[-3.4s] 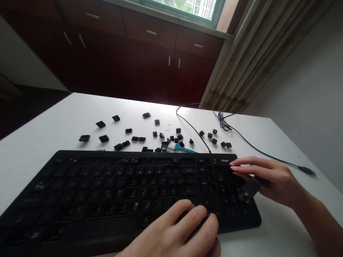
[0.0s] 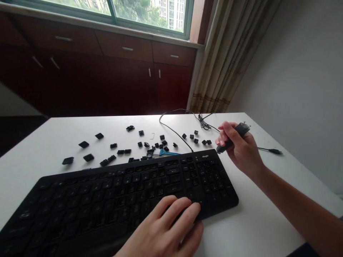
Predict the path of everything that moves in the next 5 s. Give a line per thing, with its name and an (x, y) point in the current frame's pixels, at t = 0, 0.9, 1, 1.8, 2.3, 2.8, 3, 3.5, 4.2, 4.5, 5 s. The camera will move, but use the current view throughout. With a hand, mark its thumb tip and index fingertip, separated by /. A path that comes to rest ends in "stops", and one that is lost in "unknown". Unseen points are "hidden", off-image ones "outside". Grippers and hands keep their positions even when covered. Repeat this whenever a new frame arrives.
dark gray keycap puller tool: (234, 137) (228, 147) (226, 149) (237, 142) (232, 137) (236, 142) (236, 146) (242, 143) (249, 135) (257, 138) (242, 135)
thin metal stabilizer wire: hidden hidden (202, 157) hidden hidden (222, 151) (224, 149) (225, 151) (223, 164) (227, 161) (227, 161)
left hand: (194, 231)/(198, 226) (194, 232)/(199, 225) (194, 232)/(198, 226) (195, 235)/(199, 227) (195, 226)/(203, 220) (227, 161)/(218, 147) (236, 161)/(225, 161) (229, 155)/(223, 155) (223, 168)/(225, 171) (219, 167)/(216, 161) (218, 170)/(215, 163)
right hand: (225, 124)/(221, 129) (209, 140)/(220, 161) (206, 142)/(218, 161) (227, 133)/(231, 142) (236, 127)/(223, 128) (242, 130)/(227, 134) (236, 136)/(228, 142) (249, 127)/(237, 148) (249, 124)/(244, 143) (241, 128)/(250, 150) (227, 128)/(236, 147)

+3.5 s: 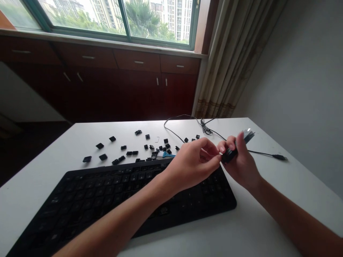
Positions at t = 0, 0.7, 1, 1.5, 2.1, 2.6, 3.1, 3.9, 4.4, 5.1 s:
dark gray keycap puller tool: (237, 146) (244, 139) (250, 142) (238, 139) (237, 140) (239, 140) (231, 140) (233, 140) (235, 140) (238, 145)
thin metal stabilizer wire: (220, 153) (221, 166) (224, 164) (224, 164) hidden hidden hidden hidden hidden hidden
left hand: (223, 157)/(218, 157) (220, 170)/(222, 173) (217, 169)/(215, 164) (216, 172)/(214, 166) stops
right hand: (242, 132)/(233, 151) (243, 129)/(240, 147) (235, 132)/(245, 153) (223, 133)/(233, 150) (222, 132)/(231, 151) (225, 134)/(234, 153) (214, 137)/(225, 155) (218, 135)/(225, 152) (222, 134)/(230, 151) (219, 139)/(225, 156)

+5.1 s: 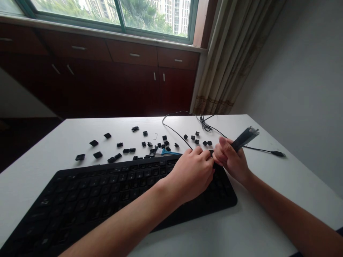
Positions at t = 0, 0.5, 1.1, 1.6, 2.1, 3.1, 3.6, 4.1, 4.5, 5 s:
dark gray keycap puller tool: (240, 142) (238, 137) (239, 139) (242, 143) (244, 142) (245, 138) (243, 135) (231, 150) (226, 146) (224, 144)
right hand: (220, 136)/(226, 153) (222, 133)/(228, 150) (223, 135)/(229, 152) (225, 135)/(226, 152) (225, 136)/(228, 153) (227, 131)/(229, 149) (225, 129)/(231, 146) (222, 165)/(219, 160) (220, 159)/(220, 158) (221, 154)/(221, 154)

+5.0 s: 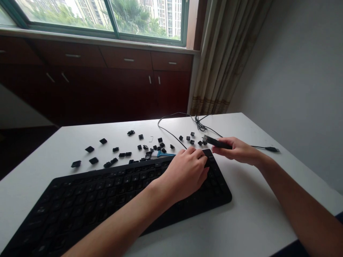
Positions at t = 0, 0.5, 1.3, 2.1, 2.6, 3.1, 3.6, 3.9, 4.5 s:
dark gray keycap puller tool: (218, 143) (234, 129) (206, 146) (174, 205) (173, 205) (172, 206) (172, 207) stops
black keycap: hidden hidden hidden hidden hidden hidden hidden (206, 146) (214, 142)
left hand: (209, 168)/(209, 162) (216, 161)/(214, 158) (214, 146)/(214, 147) (170, 205)/(173, 188) unknown
right hand: (215, 152)/(216, 153) (233, 125)/(226, 140) (204, 162)/(196, 137) (209, 172)/(204, 162) (198, 193)/(196, 178) (198, 205)/(199, 185) (194, 235)/(198, 201) (208, 153)/(205, 147) (213, 147)/(212, 142)

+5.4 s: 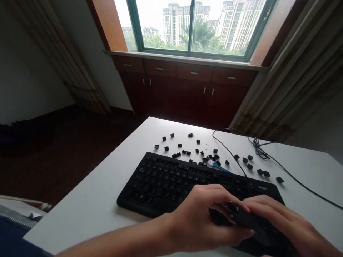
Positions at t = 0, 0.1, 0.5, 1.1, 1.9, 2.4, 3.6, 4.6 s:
dark gray keycap puller tool: (248, 223) (253, 220) (314, 174) (307, 178) (289, 180) (288, 185) (293, 200) (292, 197)
small black keycap: (203, 153) (203, 153) (205, 152) (208, 151) (226, 164) (232, 174) hidden hidden
left hand: (258, 246)/(253, 215) (263, 244)/(257, 209) (206, 151)/(206, 149) (211, 153)/(214, 153) (227, 168)/(237, 167) (237, 183)/(246, 171) outside outside
right hand: outside/(245, 210) (248, 235)/(236, 203) (302, 177)/(289, 168) (300, 170)/(288, 169) (283, 173)/(274, 175) (266, 187)/(273, 188) (283, 211)/(294, 216) (281, 205)/(292, 211)

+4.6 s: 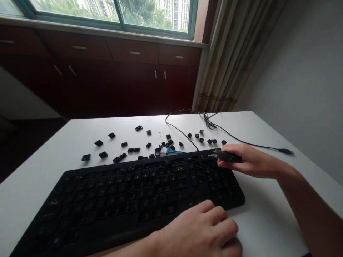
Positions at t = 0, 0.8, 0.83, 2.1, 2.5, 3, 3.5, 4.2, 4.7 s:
dark gray keycap puller tool: (228, 156) (228, 155) (228, 156) (229, 160) (227, 159) (230, 153) (244, 137) stops
left hand: (236, 250)/(231, 246) (234, 250)/(231, 247) (234, 250)/(231, 247) (233, 248)/(229, 247) (234, 251)/(230, 247) (234, 250)/(230, 247) (216, 184)/(222, 178) (222, 169)/(226, 171) (223, 172)/(227, 174)
right hand: (221, 168)/(230, 167) (222, 166)/(227, 166) (222, 166)/(227, 166) (224, 173)/(225, 167) (221, 169)/(227, 168) (222, 167)/(226, 163) (228, 141)/(240, 149) (233, 137)/(241, 145) (230, 140)/(241, 146)

